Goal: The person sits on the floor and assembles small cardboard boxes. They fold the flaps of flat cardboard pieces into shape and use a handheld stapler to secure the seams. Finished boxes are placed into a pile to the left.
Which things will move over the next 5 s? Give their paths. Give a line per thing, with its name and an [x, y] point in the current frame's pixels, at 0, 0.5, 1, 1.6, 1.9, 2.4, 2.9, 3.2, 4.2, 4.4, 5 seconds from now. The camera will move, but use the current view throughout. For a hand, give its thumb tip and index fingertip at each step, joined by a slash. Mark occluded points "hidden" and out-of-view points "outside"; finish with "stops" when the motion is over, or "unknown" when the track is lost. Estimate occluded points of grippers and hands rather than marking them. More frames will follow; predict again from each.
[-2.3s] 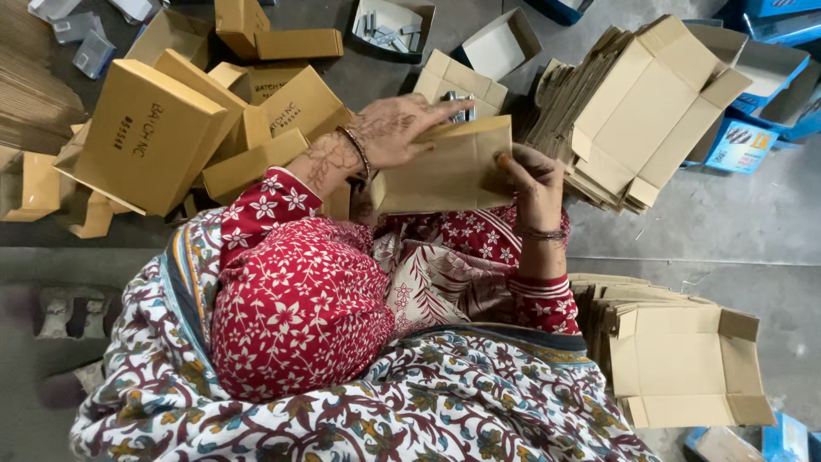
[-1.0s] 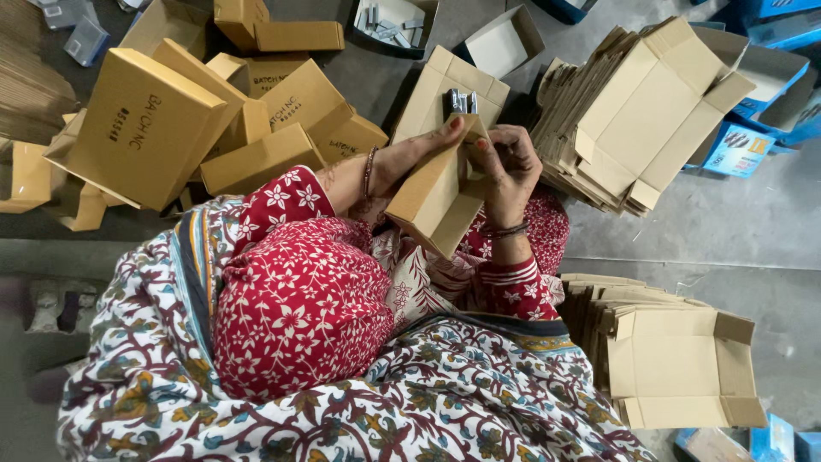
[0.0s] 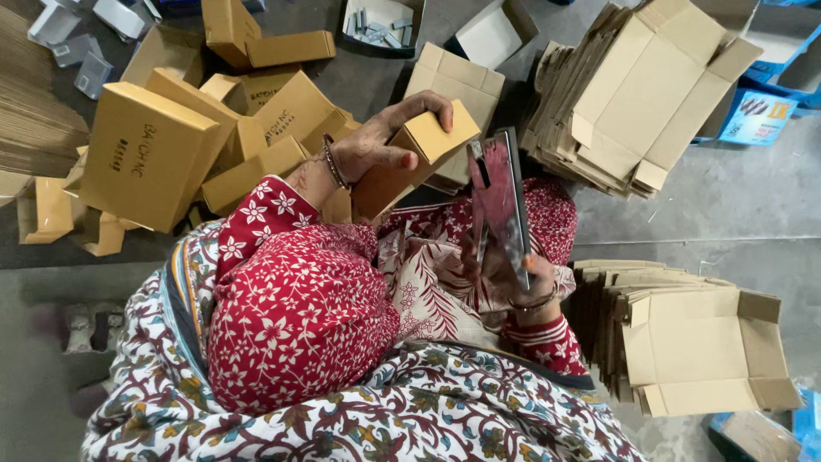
metal plier stapler: [500, 205] [495, 213] [476, 213] [467, 246] [459, 245] [498, 180] [504, 127] [495, 126] hidden hidden hidden
small tan cardboard box: [413, 157] [413, 167] [417, 171] [417, 183] [415, 182] [299, 142] [158, 92] stops
small tan cardboard box: [455, 92] [455, 92] [455, 92] [455, 92] [455, 92] [455, 92] [455, 92] [437, 107] [469, 91] [482, 138] [441, 171]
left hand: [416, 170]/[444, 130] [425, 197]/[451, 151] [441, 208]/[462, 161] [438, 211]/[462, 174] [436, 215]/[461, 177] unknown
right hand: [528, 263]/[481, 207] [513, 271]/[467, 224] [464, 252]/[454, 249] [466, 306]/[440, 269] [442, 284]/[441, 278] [479, 211]/[476, 195] [477, 145]/[470, 143] [464, 147]/[464, 147] [502, 117]/[499, 104] [539, 116]/[539, 96] [472, 137]/[488, 106]

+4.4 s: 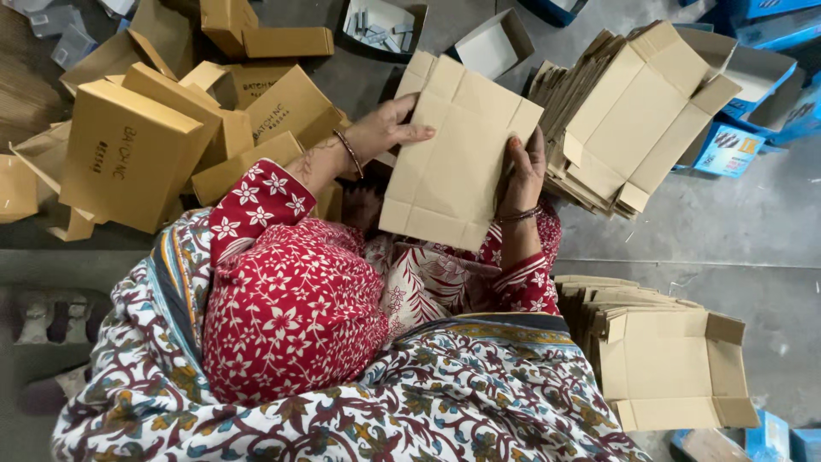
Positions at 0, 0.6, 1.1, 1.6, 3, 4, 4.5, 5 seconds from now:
metal plier stapler: hidden hidden hidden hidden [469, 225] [453, 255] [441, 254] [469, 183]
small tan cardboard box: [459, 151] [416, 183] [413, 183] [403, 162] [407, 188] [403, 192] [400, 194] [414, 128]
left hand: [427, 127]/[442, 97] [436, 107]/[456, 107] [427, 114]/[452, 111] [390, 83]/[422, 92] [419, 216]/[452, 173] [418, 226]/[452, 181] [417, 231]/[450, 188] [426, 179]/[439, 93]
right hand: [521, 133]/[523, 112] [450, 148]/[469, 117] [466, 126]/[471, 112] [428, 178]/[464, 134] [463, 260]/[440, 247] [452, 315]/[431, 272] [414, 291]/[419, 288] [436, 219]/[460, 176]

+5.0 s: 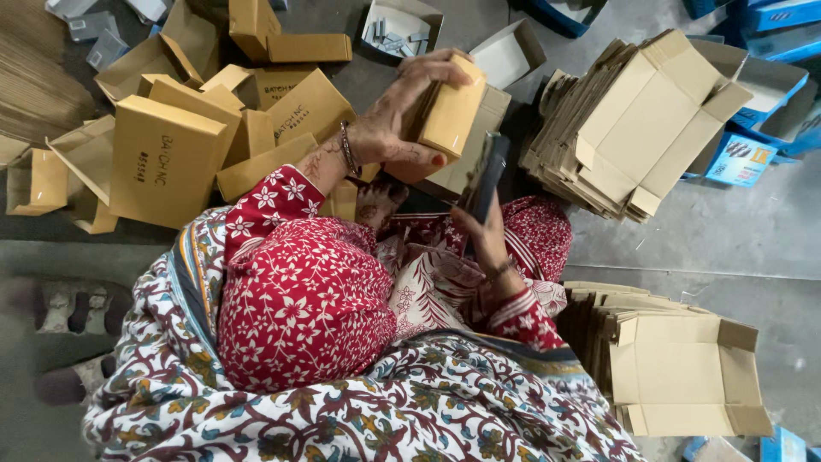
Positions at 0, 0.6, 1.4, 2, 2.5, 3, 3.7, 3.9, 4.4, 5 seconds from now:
metal plier stapler: [485, 180] hidden hidden [466, 121] [466, 121] [479, 147] [500, 209] [498, 209] [475, 207] [457, 251]
small tan cardboard box: [439, 118] [480, 144] [443, 174] [431, 191] [437, 168] [421, 145] [422, 162] [421, 166] [420, 170] [414, 179]
left hand: [446, 171]/[462, 87] [440, 156]/[457, 67] [429, 142]/[471, 120] [452, 147]/[460, 116] [434, 107]/[455, 123] [417, 114]/[446, 94] [434, 185]/[457, 138] [436, 195]/[457, 145] [438, 209]/[460, 158] [431, 211]/[451, 175]
right hand: [453, 214]/[476, 174] [536, 139]/[530, 135] [515, 177]/[505, 151] [475, 156]/[483, 154] [486, 137]/[497, 109] [477, 168]/[475, 156] [509, 265]/[473, 209] [506, 263]/[471, 214] [461, 258]/[446, 243] [464, 310]/[433, 262]

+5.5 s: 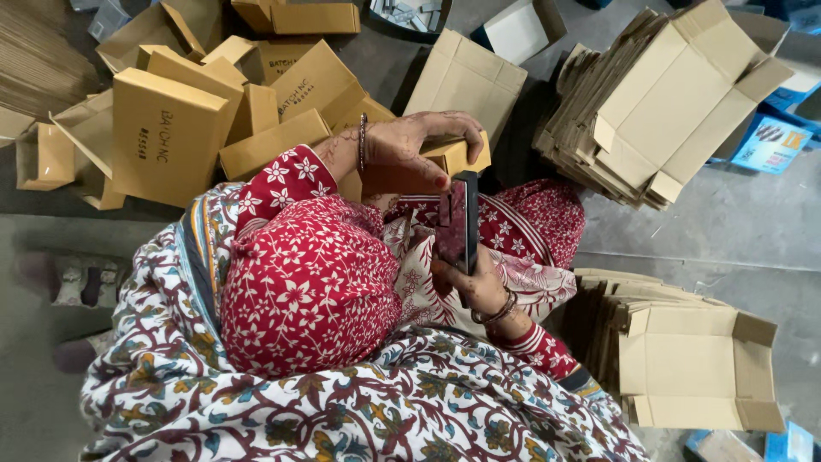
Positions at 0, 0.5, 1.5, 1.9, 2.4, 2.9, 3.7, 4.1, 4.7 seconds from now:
metal plier stapler: [458, 226] [515, 151] [522, 124] [525, 114] hidden hidden hidden hidden [543, 167]
small tan cardboard box: [430, 159] [320, 18] [311, 22] stops
small tan cardboard box: [464, 87] [464, 87] [485, 85] [501, 38] [514, 120] [467, 148] [459, 157] [454, 126] [469, 106]
left hand: [451, 192]/[471, 159] [312, 43]/[324, 4] [442, 127]/[446, 90] [461, 36]/outside [460, 108]/[477, 84] [464, 75]/[478, 73] [469, 92]/[489, 103] [437, 56]/[463, 67] [449, 119]/[476, 84]
right hand: [437, 265]/[437, 263] [485, 176]/[485, 165] [492, 147]/[498, 135] [488, 144]/[523, 111] [552, 117]/[574, 90] [518, 133]/[526, 113] [495, 104]/[501, 92] [458, 153]/[494, 115] [542, 234]/[496, 193]

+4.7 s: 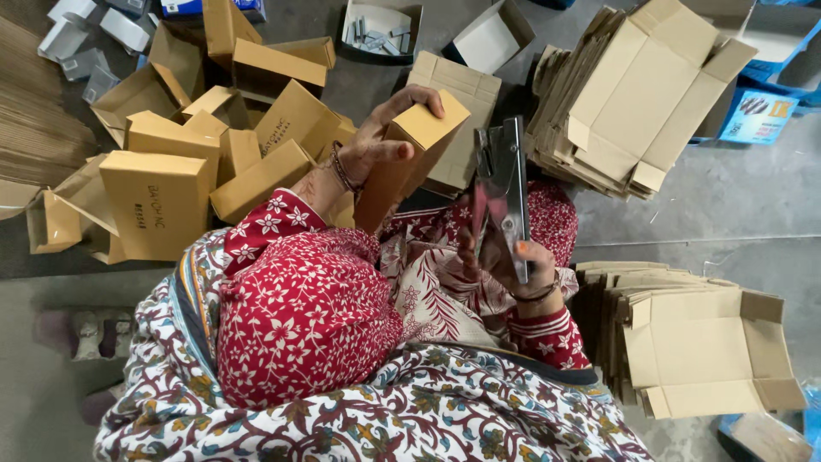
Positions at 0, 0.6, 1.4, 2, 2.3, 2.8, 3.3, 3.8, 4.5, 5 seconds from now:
metal plier stapler: [502, 195] [488, 200] [459, 239] [455, 215] [455, 145] [438, 123] [438, 123] [438, 123] [438, 123] [460, 158]
small tan cardboard box: [408, 157] [409, 170] [405, 184] [418, 142] [415, 92] [450, 159] [430, 176] [411, 185] [423, 184] [399, 156]
left hand: [411, 155]/[436, 113] [431, 197]/[450, 143] [432, 202]/[454, 162] [432, 184]/[442, 120] [416, 147]/[377, 27] [423, 146]/[438, 80] [418, 145]/[452, 116] [411, 141]/[425, 110] [421, 125]/[442, 137] [386, 120]/[416, 98]
right hand: [524, 250]/[475, 212] [501, 253]/[463, 217] [473, 299]/[445, 250] [449, 256]/[438, 210] [445, 172]/[472, 132] [511, 137]/[502, 130] [509, 167]/[483, 157] [447, 174]/[454, 148] [467, 141]/[470, 123] [449, 174]/[463, 149]

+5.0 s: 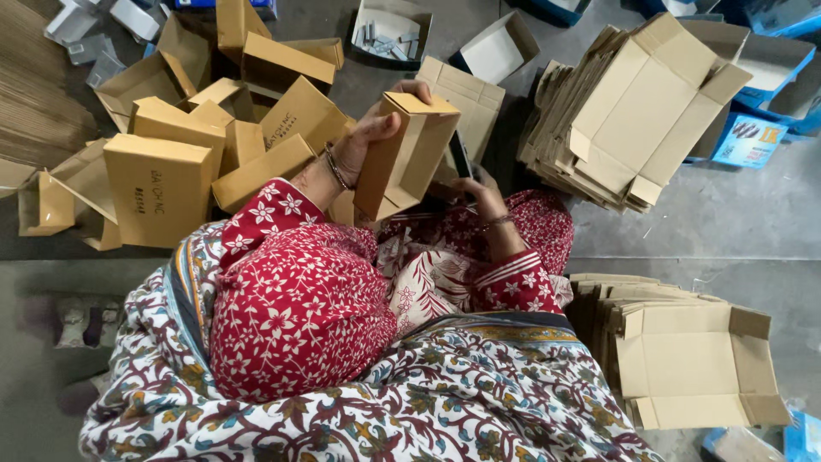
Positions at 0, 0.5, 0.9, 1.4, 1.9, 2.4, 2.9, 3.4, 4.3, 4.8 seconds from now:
metal plier stapler: [462, 160] [480, 213] [477, 207] [457, 197] [447, 241] [445, 242] [469, 207] [501, 152] [503, 131] hidden
small tan cardboard box: [405, 154] [410, 163] [406, 167] [407, 162] [404, 177] [401, 178] [354, 82] [202, 79] [239, 71] [239, 71]
flat tan cardboard box blank: [464, 105] [464, 105] [464, 105] [464, 105] [464, 105] [464, 105] [464, 105] [464, 105] [471, 51] [501, 110]
left hand: [396, 118]/[425, 100] [413, 190]/[433, 144] [420, 207]/[438, 155] [426, 199]/[440, 149] [420, 210]/[440, 168] [420, 214]/[439, 176] [386, 123]/[387, 61] [333, 88]/[312, 41] [430, 69]/[413, 17] [429, 137]/[446, 108]
right hand: [449, 178]/[464, 154] [501, 264]/[460, 211] [490, 256]/[458, 213] [451, 242]/[437, 223] [459, 302]/[431, 265] [440, 290]/[433, 282] [469, 239]/[458, 202] [473, 158]/[465, 161] [467, 151]/[506, 117] [526, 117]/[540, 102]

